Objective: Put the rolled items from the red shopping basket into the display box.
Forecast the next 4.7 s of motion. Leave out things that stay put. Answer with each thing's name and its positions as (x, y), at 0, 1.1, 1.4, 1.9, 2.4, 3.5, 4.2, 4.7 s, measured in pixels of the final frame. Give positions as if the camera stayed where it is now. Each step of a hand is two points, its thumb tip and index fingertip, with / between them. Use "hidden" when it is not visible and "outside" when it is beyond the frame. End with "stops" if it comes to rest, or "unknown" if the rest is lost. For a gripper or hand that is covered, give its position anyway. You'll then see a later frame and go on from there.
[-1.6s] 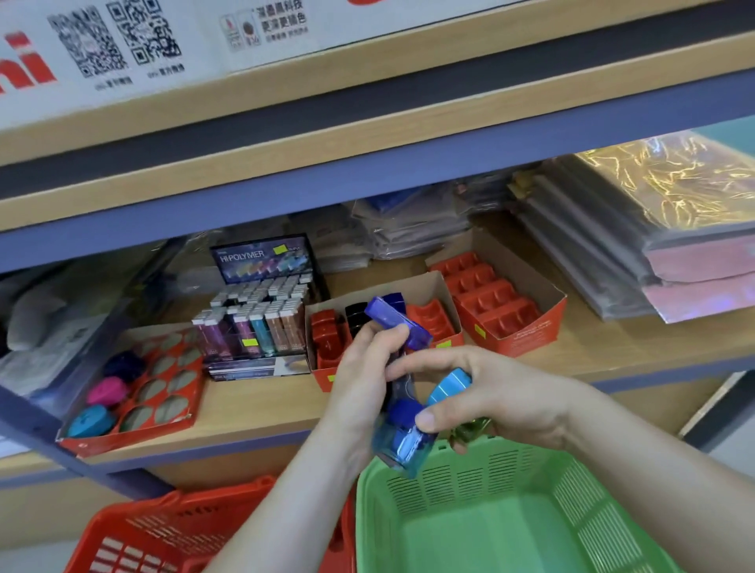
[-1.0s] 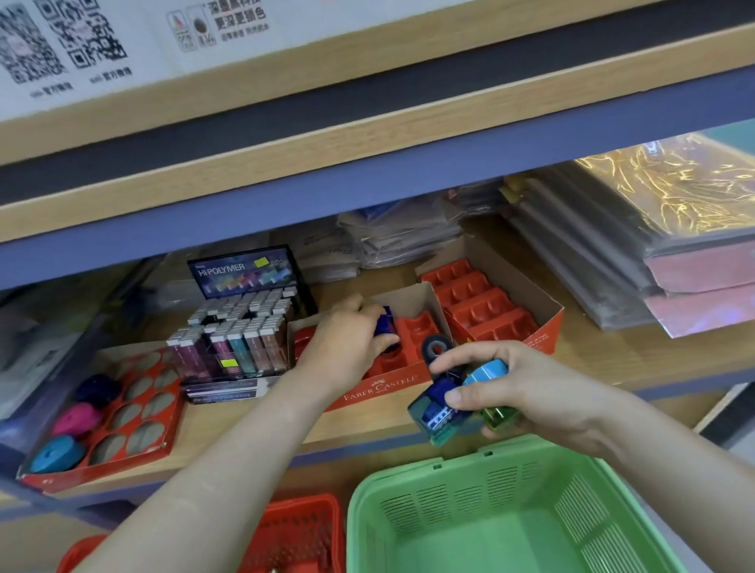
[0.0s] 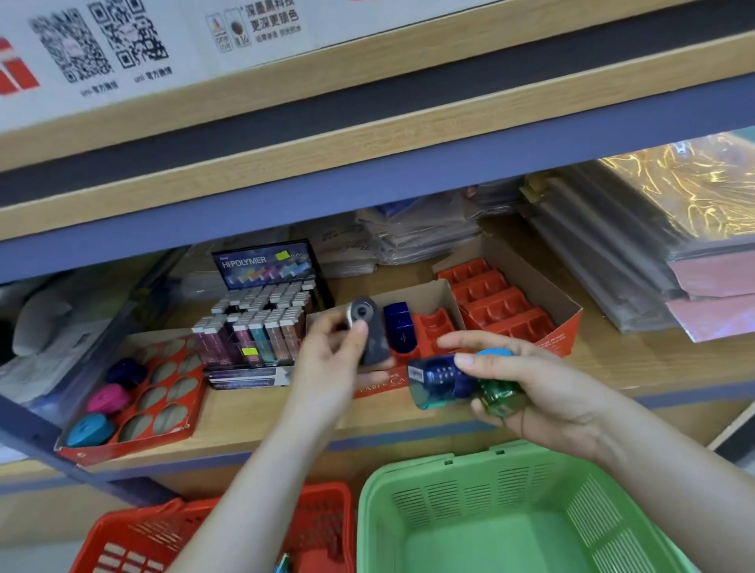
black flat sleeve sharpener: (368, 331) (370, 356) stops
dark blue round sharpener: (439, 380) (433, 388) (337, 436) (93, 402) (151, 363) (156, 366) stops
light blue and green round sharpener: (498, 378) (479, 389) (398, 403) (196, 414) (212, 423) (134, 346) (138, 412) (127, 420)
left hand: (363, 324)/(363, 310) (426, 362)/(424, 336) (372, 449)/(364, 399) (100, 415)/(95, 382) (154, 375)/(155, 344) (122, 338)/(114, 327) (138, 415)/(132, 392) (82, 411)/(97, 402)
right hand: (454, 371)/(436, 352) (431, 356)/(434, 364) (371, 407)/(373, 378) (127, 446)/(146, 410) (160, 451)/(157, 421) (146, 424)/(155, 392) (143, 445)/(152, 424) (177, 441)/(168, 410)

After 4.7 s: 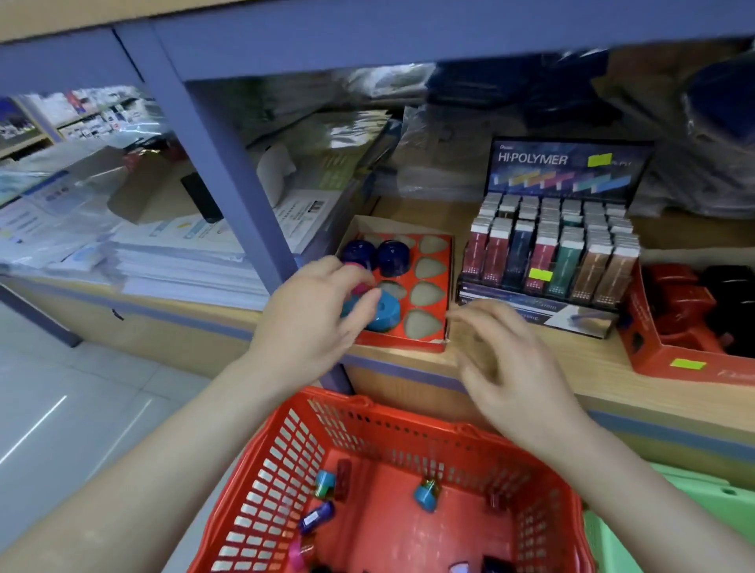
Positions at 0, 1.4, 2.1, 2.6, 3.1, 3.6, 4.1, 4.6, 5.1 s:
light blue and green round sharpener: (427, 494) hidden (749, 544) outside outside outside (451, 315) (418, 318) (418, 318)
light blue and green round sharpener: (324, 484) hidden outside outside outside outside (638, 415) (536, 354) (493, 317)
red flat sleeve sharpener: (343, 479) (417, 453) (600, 516) outside (689, 327) stops
left hand: (382, 289)/(374, 282) (420, 462)/(423, 423) (615, 526)/(596, 483) outside (694, 331)/(702, 304) outside (462, 349)/(454, 292) (422, 332)/(424, 286) (505, 338)/(511, 277)

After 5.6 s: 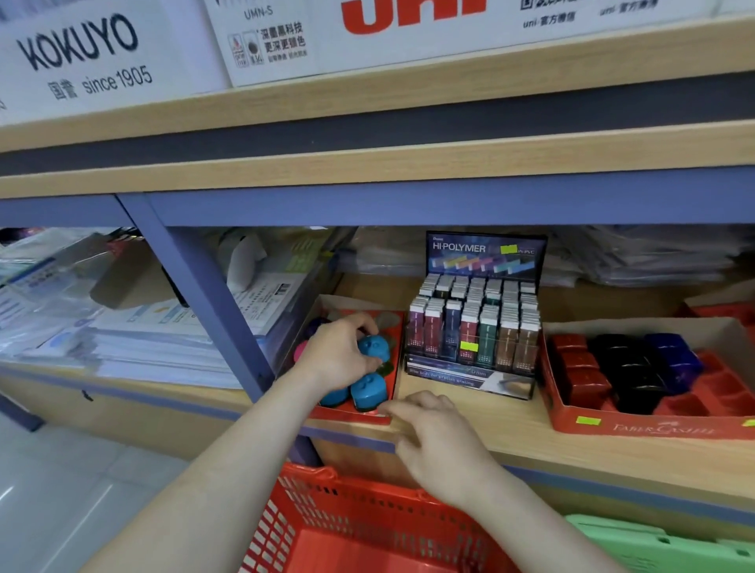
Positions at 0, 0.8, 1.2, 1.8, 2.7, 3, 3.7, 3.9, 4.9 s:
blue flat sleeve sharpener: hidden hidden hidden hidden outside (400, 562) outside outside outside
dark blue round sharpener: hidden outside outside outside (334, 559) (372, 507) outside outside outside
left hand: (381, 362)/(378, 334) (347, 414)/(367, 419) outside outside outside/(355, 542) (404, 524)/(391, 470) outside/(723, 459) outside outside
right hand: (398, 430)/(374, 395) (413, 497)/(401, 491) outside outside outside (401, 566)/(390, 552) outside outside outside

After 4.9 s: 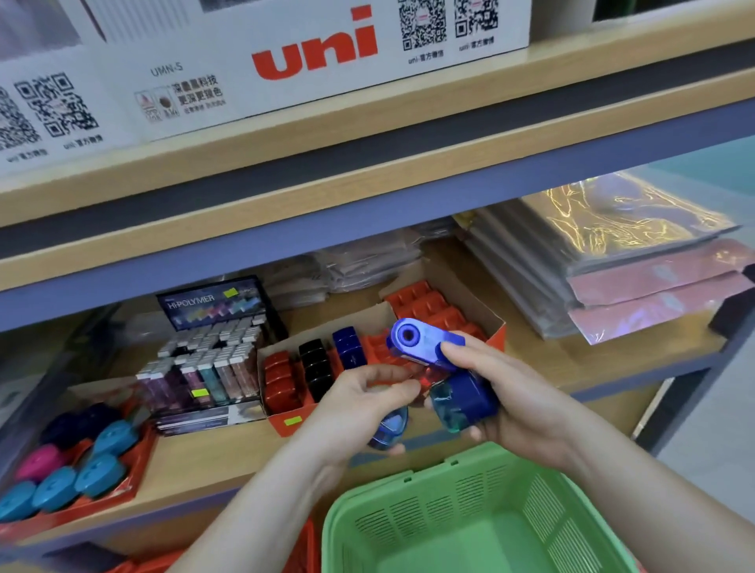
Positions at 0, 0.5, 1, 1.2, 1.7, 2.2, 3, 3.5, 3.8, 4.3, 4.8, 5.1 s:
wide red sleeve sharpener: (427, 378) (408, 321) (441, 314) (458, 309) (484, 321) (480, 322) (494, 331) (504, 337) stops
blue flat sleeve sharpener: (425, 344) (412, 417) (453, 413) (512, 415) (550, 385) (566, 369) (558, 335) (494, 296) (482, 306) (362, 361) (363, 366) (362, 368)
dark blue round sharpener: (388, 426) (408, 373) (466, 374) (520, 374) (556, 350) (571, 337) (581, 330) (566, 319) (579, 322) (495, 339) (477, 350) (463, 356)
dark blue round sharpener: (462, 401) (479, 409) (503, 409) (556, 401) (594, 380) (615, 368) (608, 382) (595, 368) (610, 354) (519, 383) (502, 388) (488, 393)
red display box with slotted insert: (442, 313) (442, 313) (442, 313) (442, 313) (449, 322) (462, 315) (459, 331) stops
left hand: (421, 380)/(420, 376) (415, 334)/(429, 344) (465, 346)/(439, 323) (455, 320)/(465, 286) (485, 330)/(488, 313) (471, 327)/(497, 317) (492, 339)/(527, 299) (485, 308)/(477, 276) (479, 313)/(465, 290) (369, 359)/(343, 339) (354, 345)/(350, 325) (350, 343)/(351, 326)
right hand: (433, 346)/(412, 346) (421, 435)/(400, 406) (453, 440)/(443, 420) (510, 441)/(503, 420) (545, 407)/(539, 390) (559, 393)/(556, 380) (550, 344)/(558, 368) (551, 329)/(544, 349) (577, 317)/(551, 313) (487, 346)/(468, 324) (472, 349)/(451, 333) (457, 352)/(437, 338)

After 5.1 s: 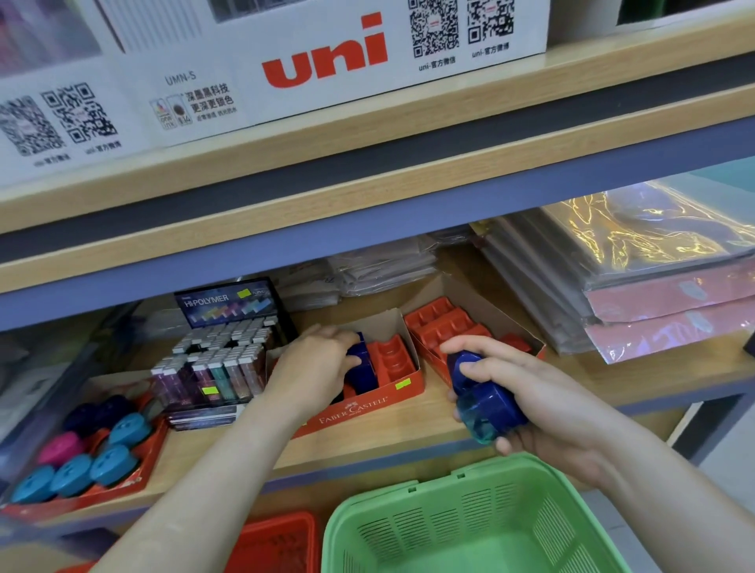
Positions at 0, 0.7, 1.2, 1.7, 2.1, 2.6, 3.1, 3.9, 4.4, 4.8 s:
dark blue round sharpener: (466, 371) (433, 393) (344, 401) (254, 409) (85, 463) (39, 440) (92, 390) (91, 415) hidden hidden
dark blue round sharpener: (491, 411) (463, 421) (398, 421) (325, 449) (220, 478) (220, 458) (220, 439) (193, 418) (164, 408) (110, 388)
red Faber-Castell display box: (347, 376) (346, 371) (351, 370) (368, 372) stops
red display tray with round holes: (88, 449) (88, 449) (88, 449) (88, 449) (88, 449) (84, 453) (63, 473) stops
left hand: (356, 349)/(358, 332) (329, 381)/(332, 349) (319, 434)/(314, 376) (225, 435)/(229, 384) (66, 477)/(58, 439) (30, 446)/(15, 430) (87, 402)/(83, 373) (80, 424)/(83, 409) (78, 399)/(98, 386) (69, 408)/(64, 367)
right hand: (460, 366)/(441, 350) (427, 385)/(406, 378) (362, 394)/(345, 380) (241, 431)/(208, 364) (126, 480)/(122, 452) (149, 481)/(134, 458) (129, 459)/(119, 469) (115, 418)/(139, 405) (88, 412)/(113, 400) (123, 435)/(123, 422)

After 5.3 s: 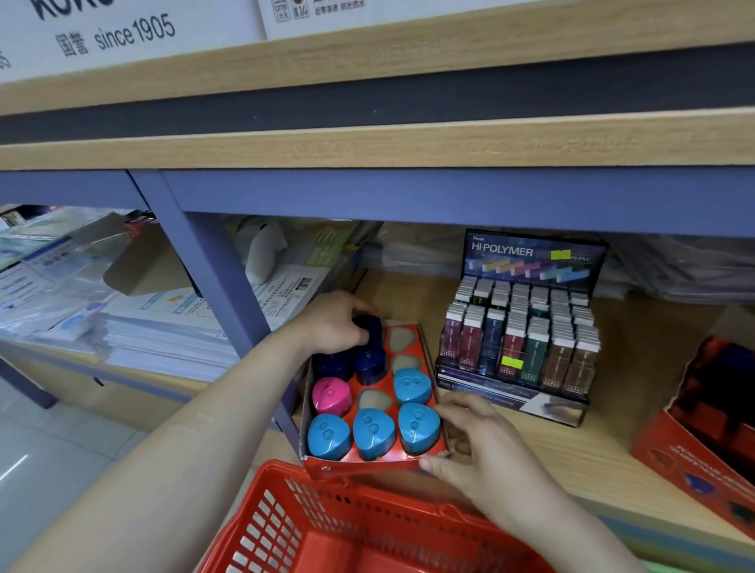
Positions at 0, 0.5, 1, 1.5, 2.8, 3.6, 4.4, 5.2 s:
black flat sleeve sharpener: hidden hidden hidden hidden (356, 570) outside outside hidden
left hand: (362, 334)/(379, 310) (359, 316)/(381, 312) outside outside outside/(371, 558) outside/(556, 563) outside outside
right hand: (414, 456)/(419, 394) (405, 450)/(421, 408) outside outside outside outside outside outside

